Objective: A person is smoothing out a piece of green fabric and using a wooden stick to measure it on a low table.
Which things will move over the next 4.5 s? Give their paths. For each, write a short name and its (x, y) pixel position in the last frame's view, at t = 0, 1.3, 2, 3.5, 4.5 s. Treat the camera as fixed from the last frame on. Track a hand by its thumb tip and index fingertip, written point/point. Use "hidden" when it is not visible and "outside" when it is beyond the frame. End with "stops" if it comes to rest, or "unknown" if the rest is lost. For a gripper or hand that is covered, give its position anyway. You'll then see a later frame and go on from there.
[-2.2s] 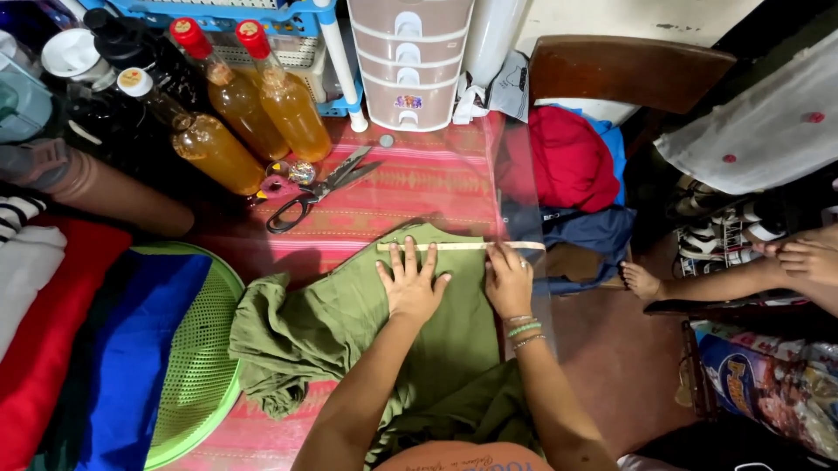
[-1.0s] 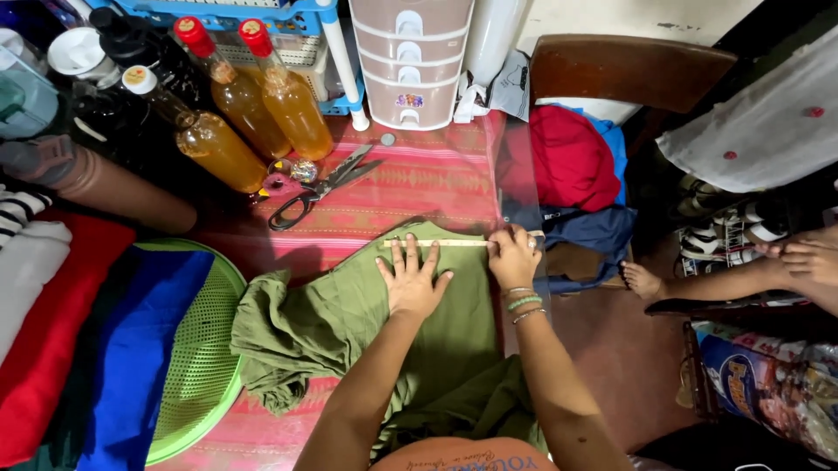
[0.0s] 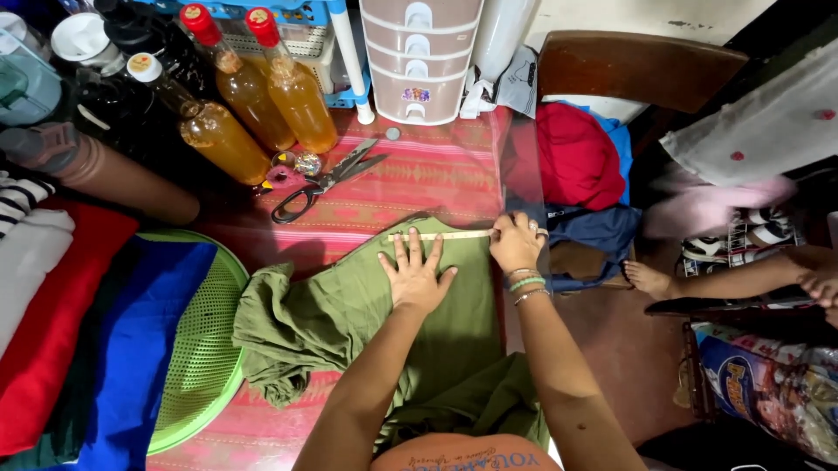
right hand: (492, 234)/(497, 233) (492, 230)/(498, 229) (492, 229)/(498, 229) (492, 228)/(500, 228) (489, 212)/(485, 204)

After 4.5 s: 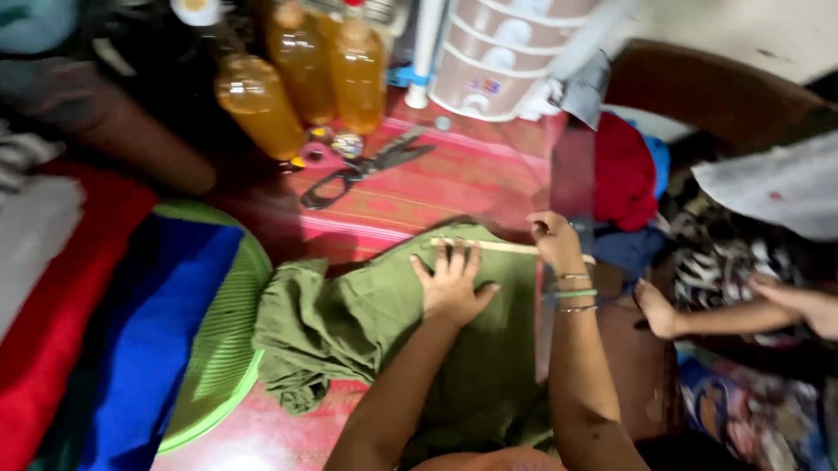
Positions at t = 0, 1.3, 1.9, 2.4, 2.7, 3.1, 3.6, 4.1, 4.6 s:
yellow tailor's chalk: (297, 161) (297, 161) (297, 161) (297, 161) (297, 161) (304, 166) (312, 172) (377, 164) (434, 227)
left hand: (492, 290)/(475, 247) (497, 290)/(479, 246) (498, 290)/(477, 245) (493, 292)/(476, 245) (484, 289)/(472, 251) (462, 268)/(452, 231) (468, 269)/(456, 229) (484, 285)/(468, 244) (493, 290)/(472, 251)
right hand: (531, 226)/(528, 217) (544, 256)/(548, 252) (542, 253)/(547, 249) (540, 245)/(551, 237) (412, 191)/(414, 184) (315, 179)/(311, 168) (315, 181)/(318, 169) (374, 172)/(380, 162) (432, 228)/(430, 219)

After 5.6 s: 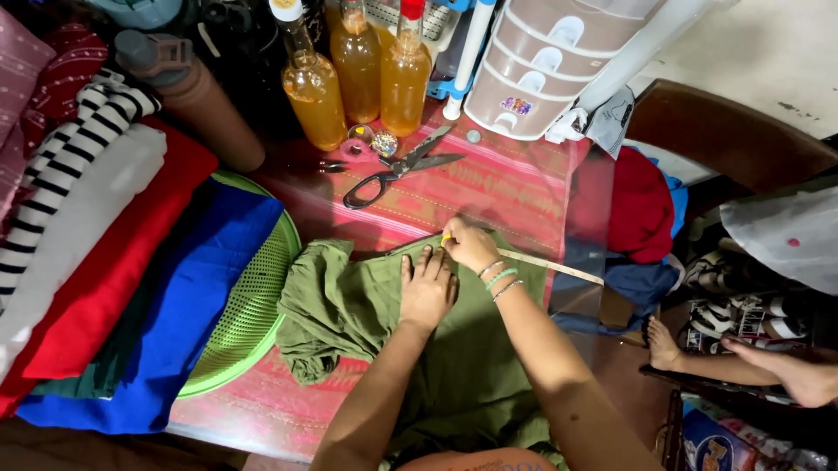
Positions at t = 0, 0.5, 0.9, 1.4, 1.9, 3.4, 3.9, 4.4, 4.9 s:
thin beige measuring stick: (526, 258) (524, 259) (525, 262) (521, 270) (519, 264) (522, 265) (526, 274) (528, 282) (528, 282)
yellow tailor's chalk: (445, 239) (444, 232) (462, 229) (458, 247) (451, 238) hidden (460, 298) stops
left hand: (454, 278)/(448, 257) (454, 276)/(449, 255) (454, 276)/(442, 252) (457, 278)/(448, 253) (458, 290)/(458, 268) (462, 289)/(461, 269) (457, 293)/(456, 289) (426, 278)/(420, 280) (449, 241)/(448, 234)
right hand: (443, 242)/(449, 236) (445, 229)/(449, 230) (462, 228)/(466, 226) (462, 247)/(466, 243) (454, 234)/(455, 228) (459, 218)/(462, 217) (464, 237)/(465, 231) (462, 241)/(461, 237) (466, 246)/(469, 245)

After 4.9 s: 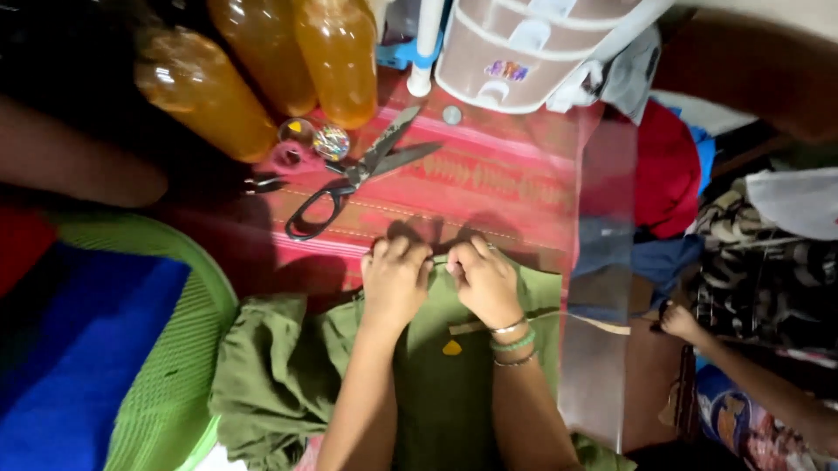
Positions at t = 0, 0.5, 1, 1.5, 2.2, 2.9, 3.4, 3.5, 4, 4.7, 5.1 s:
right hand: (452, 268)/(456, 267) (449, 270)/(453, 267) (450, 273)/(456, 265) (451, 277)/(460, 271) (460, 278)/(467, 273) (454, 277)/(460, 268) (473, 262)/(479, 258) (469, 260)/(475, 258) (463, 259)/(465, 260) (446, 276)/(455, 272) (446, 285)/(456, 279)

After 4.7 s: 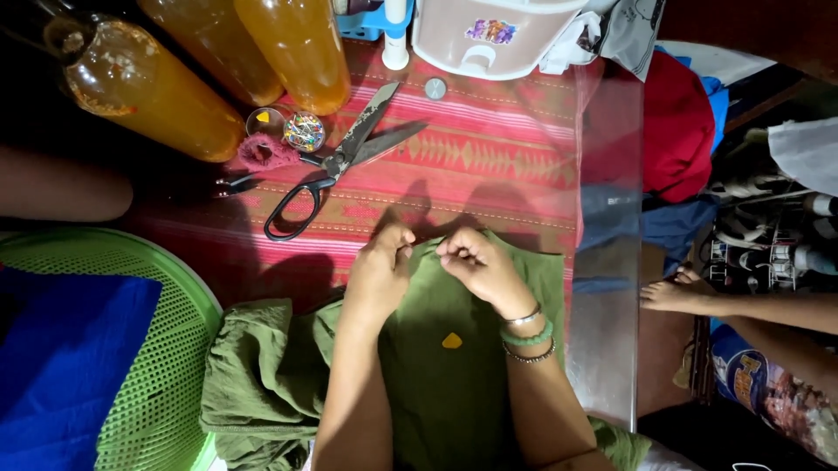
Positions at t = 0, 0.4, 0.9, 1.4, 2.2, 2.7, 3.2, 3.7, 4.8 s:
right hand: (441, 261)/(450, 256) (441, 270)/(452, 263) (443, 271)/(453, 263) (441, 277)/(451, 271) (437, 282)/(444, 274) (433, 290)/(437, 283) (427, 291)/(434, 282) (427, 285)/(437, 277) (423, 280)/(435, 274)

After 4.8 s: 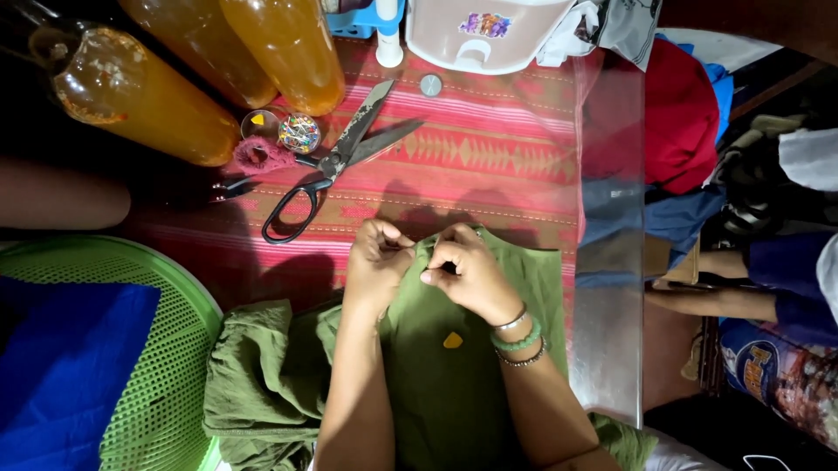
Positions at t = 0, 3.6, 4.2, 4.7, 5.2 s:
green fabric garment: (406, 364) (422, 346) (418, 354) (420, 356) (413, 365)
left hand: (410, 252)/(397, 235) (430, 257)/(420, 237) (431, 250)/(423, 230) (407, 280)/(390, 250) (395, 293)/(397, 273)
right hand: (421, 278)/(433, 271) (736, 318)/(732, 285) (469, 279)/(473, 250) (450, 311)/(456, 266) (440, 304)/(446, 260)

